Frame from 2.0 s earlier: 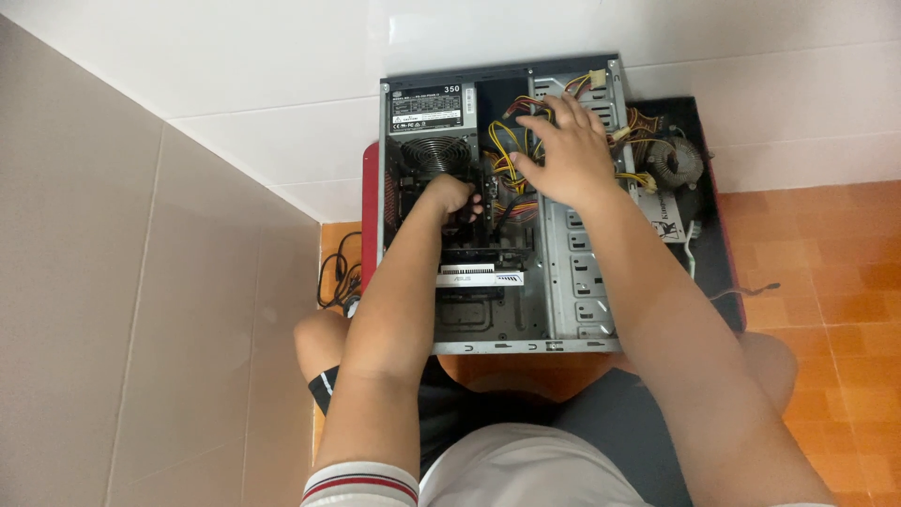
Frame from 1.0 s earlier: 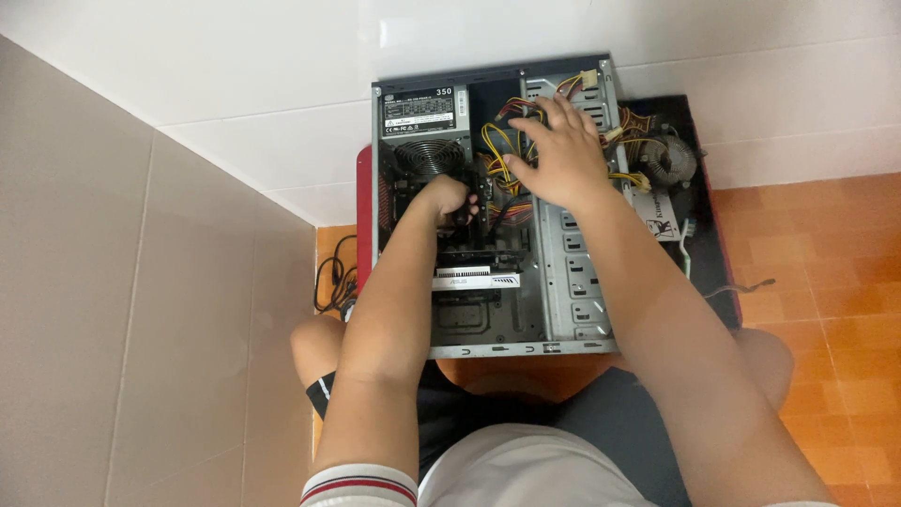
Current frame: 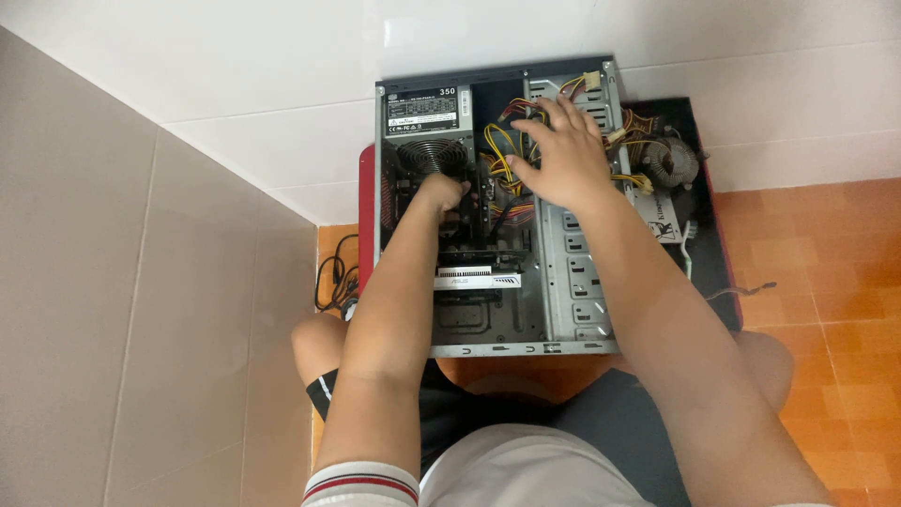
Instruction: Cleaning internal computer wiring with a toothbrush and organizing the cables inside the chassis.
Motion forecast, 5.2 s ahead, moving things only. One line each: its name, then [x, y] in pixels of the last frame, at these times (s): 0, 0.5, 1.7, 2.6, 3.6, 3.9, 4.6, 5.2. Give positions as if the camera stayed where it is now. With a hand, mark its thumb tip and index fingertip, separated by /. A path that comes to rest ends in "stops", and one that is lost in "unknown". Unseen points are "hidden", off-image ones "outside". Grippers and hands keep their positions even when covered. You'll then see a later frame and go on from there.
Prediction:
left hand: [480, 185]/[471, 192] [475, 195]/[458, 193] [475, 191]/[462, 195] [469, 196]/[452, 198] [476, 188]/[478, 203] [477, 197]/[458, 204] [469, 198]/[450, 199] [459, 201]/[465, 213]

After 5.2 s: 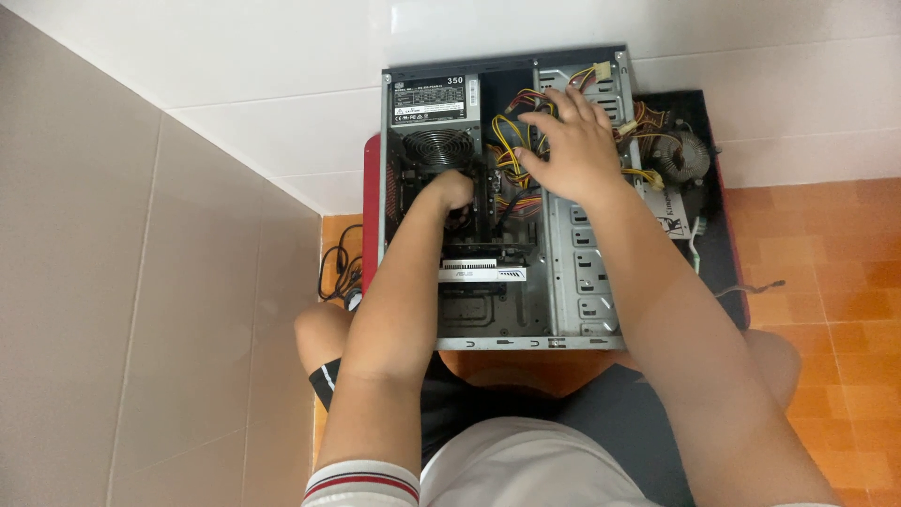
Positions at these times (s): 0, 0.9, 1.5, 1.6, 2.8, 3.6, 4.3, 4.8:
left hand: [464, 194]/[470, 206] [481, 191]/[483, 207] [468, 203]/[462, 206] [468, 202]/[460, 205] [481, 193]/[479, 209] [478, 191]/[476, 207] [479, 195]/[475, 210] [484, 204]/[458, 205]

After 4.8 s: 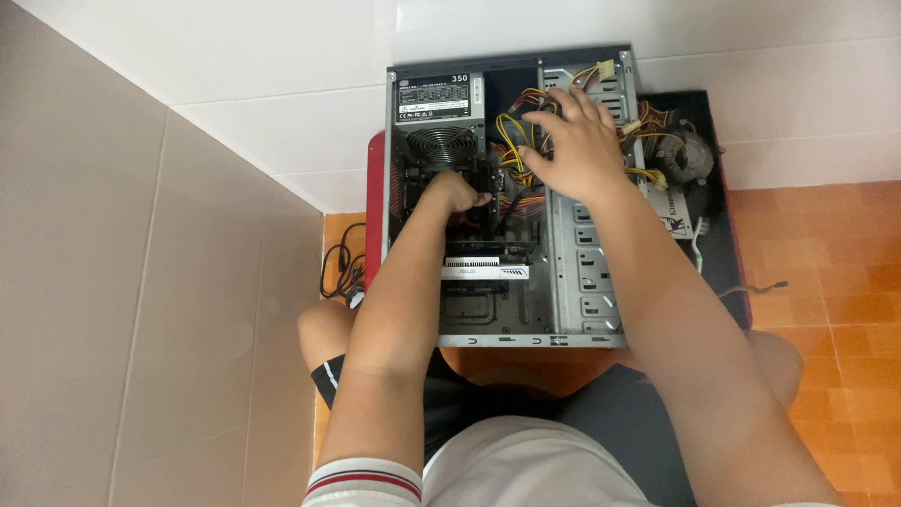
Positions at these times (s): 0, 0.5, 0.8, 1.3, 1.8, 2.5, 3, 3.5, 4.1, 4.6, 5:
left hand: [486, 203]/[460, 203] [486, 208]/[456, 198] [486, 198]/[466, 200] [478, 191]/[480, 208] [485, 192]/[473, 212] [462, 202]/[458, 202] [471, 198]/[463, 198] [472, 187]/[476, 199] [481, 199]/[458, 202] [481, 185]/[479, 199] [476, 190]/[477, 207]

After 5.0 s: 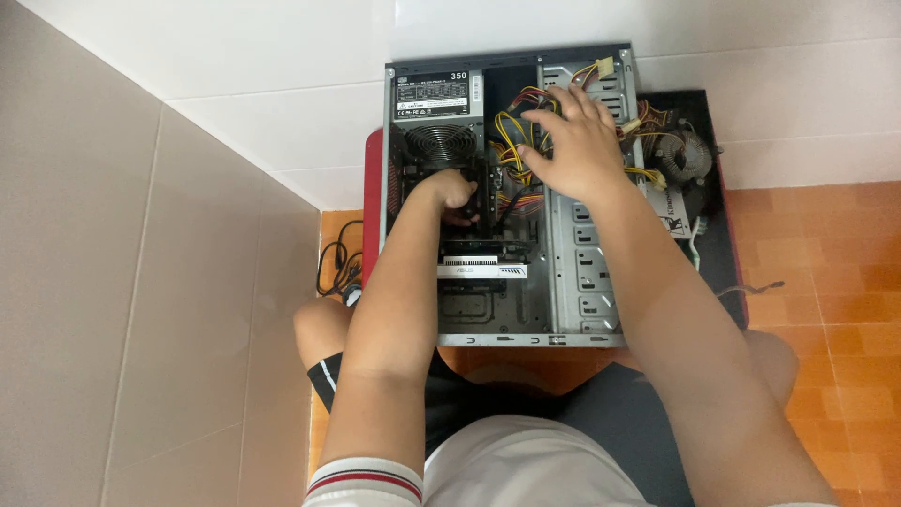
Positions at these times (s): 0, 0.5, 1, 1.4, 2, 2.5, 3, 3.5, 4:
left hand: [475, 189]/[476, 205] [477, 188]/[460, 194] [480, 194]/[461, 196] [473, 199]/[461, 196] [481, 185]/[466, 196] [476, 193]/[472, 207] [482, 196]/[459, 210] [481, 197]/[459, 197] [484, 196]/[458, 200]

